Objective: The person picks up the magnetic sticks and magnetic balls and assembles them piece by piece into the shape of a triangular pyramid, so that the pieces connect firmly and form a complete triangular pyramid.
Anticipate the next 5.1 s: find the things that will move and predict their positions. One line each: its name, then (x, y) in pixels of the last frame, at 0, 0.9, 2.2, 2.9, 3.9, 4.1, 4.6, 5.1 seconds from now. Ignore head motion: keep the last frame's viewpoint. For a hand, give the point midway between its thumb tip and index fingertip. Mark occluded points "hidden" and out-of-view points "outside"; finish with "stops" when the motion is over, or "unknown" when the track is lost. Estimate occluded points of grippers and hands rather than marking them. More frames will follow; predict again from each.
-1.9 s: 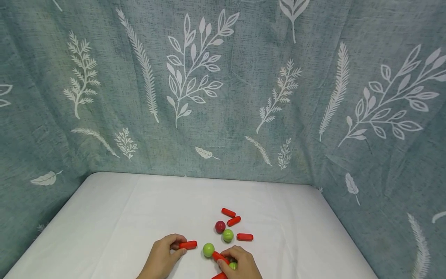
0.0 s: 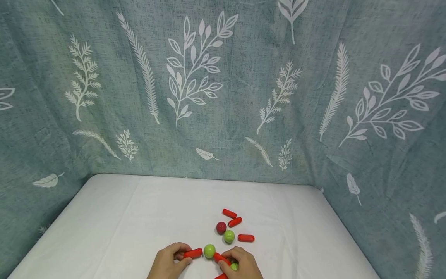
red magnetic stick: (193, 253) (198, 256) (208, 265) (209, 266) (215, 265) stops
green magnetic ball: (210, 251) (211, 249) (216, 250) (220, 252) (225, 254) stops
red magnetic stick: (222, 260) (222, 258) (225, 262) (226, 266) (229, 271) stops
left hand: (199, 250) (205, 256) (215, 264) (219, 267) (218, 257) (214, 250) (218, 231) (225, 224)
right hand: (224, 256) (224, 255) (223, 247) (223, 249) (226, 249) stops

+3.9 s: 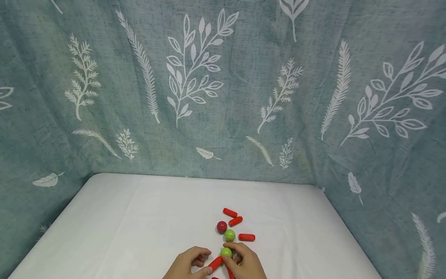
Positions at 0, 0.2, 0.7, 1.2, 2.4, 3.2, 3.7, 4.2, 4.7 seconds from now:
dark red magnetic ball: (222, 227) (222, 227) (222, 227) (222, 227) (222, 226) (216, 234) (209, 244) (201, 257) (199, 270)
left hand: (219, 257) (215, 250) (219, 230) (226, 224) (229, 224) (224, 231) (218, 242) (212, 255) (209, 266)

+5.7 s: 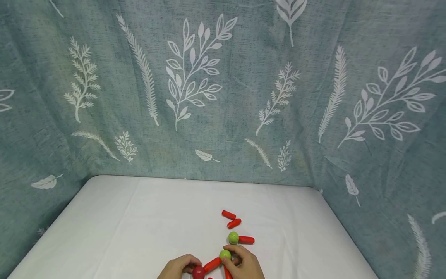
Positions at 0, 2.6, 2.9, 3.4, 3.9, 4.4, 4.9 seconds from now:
green magnetic ball: (225, 256) (218, 251) stops

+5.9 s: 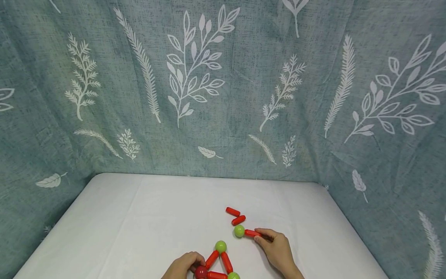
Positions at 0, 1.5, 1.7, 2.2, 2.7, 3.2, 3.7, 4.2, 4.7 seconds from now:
red magnetic stick: (253, 233) (254, 234) (255, 236) (244, 239) (243, 232) (243, 223) (239, 222) (229, 222) (224, 220)
right hand: (258, 230) (258, 230) (258, 232) (249, 235) (248, 226) (249, 213) (246, 211) (233, 212) (227, 214)

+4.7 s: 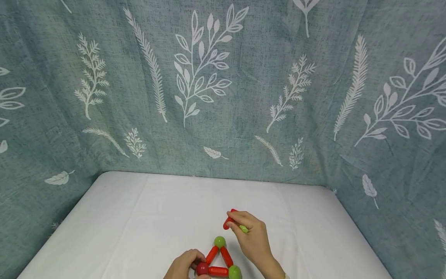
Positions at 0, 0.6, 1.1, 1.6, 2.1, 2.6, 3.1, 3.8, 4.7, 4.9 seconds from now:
red magnetic stick: (229, 222) (224, 227) (221, 231) (221, 233) stops
right hand: (232, 216) (227, 221) (224, 225) (223, 226) (223, 227) (223, 228) (222, 231) (229, 223) (260, 214) (258, 217)

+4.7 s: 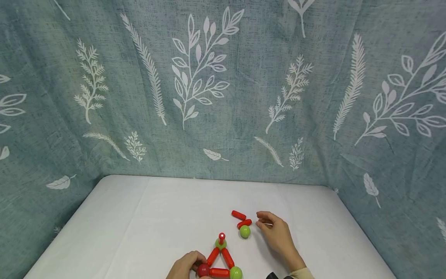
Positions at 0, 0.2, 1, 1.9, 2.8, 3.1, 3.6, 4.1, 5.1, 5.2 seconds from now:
red magnetic stick: (213, 257) (213, 257) (213, 257) (213, 257) (213, 257) (213, 257) (211, 253) (209, 249) (208, 233) (208, 233)
green magnetic ball: (221, 243) (221, 243) (221, 243) (221, 243) (221, 243) (221, 243) (218, 240) (217, 236) (216, 222) (216, 222)
red magnetic stick: (228, 258) (228, 258) (228, 258) (228, 258) (228, 258) (228, 258) (226, 254) (225, 249) (222, 234) (222, 234)
green magnetic ball: (236, 273) (236, 273) (236, 273) (236, 273) (236, 273) (236, 273) (234, 269) (232, 265) (230, 246) (230, 246)
red magnetic stick: (220, 273) (220, 273) (220, 273) (220, 273) (220, 273) (220, 273) (218, 269) (216, 264) (215, 247) (215, 247)
dark red magnetic ball: (203, 270) (204, 270) (204, 270) (204, 270) (204, 270) (204, 270) (202, 267) (201, 262) (202, 244) (201, 244)
red magnetic stick: (222, 238) (222, 238) (222, 238) (222, 238) (222, 238) (222, 238) (220, 235) (218, 231) (216, 217) (216, 217)
red magnetic stick: (245, 223) (245, 223) (244, 223) (243, 223) (246, 217) (247, 213) (248, 210) (246, 210) (241, 208) (240, 208)
left hand: (216, 264) (216, 263) (216, 264) (216, 264) (216, 265) (216, 264) (215, 262) (214, 257) (214, 240) (214, 240)
right hand: (260, 214) (259, 218) (253, 219) (251, 220) (253, 215) (254, 212) (254, 208) (254, 206) (249, 202) (248, 202)

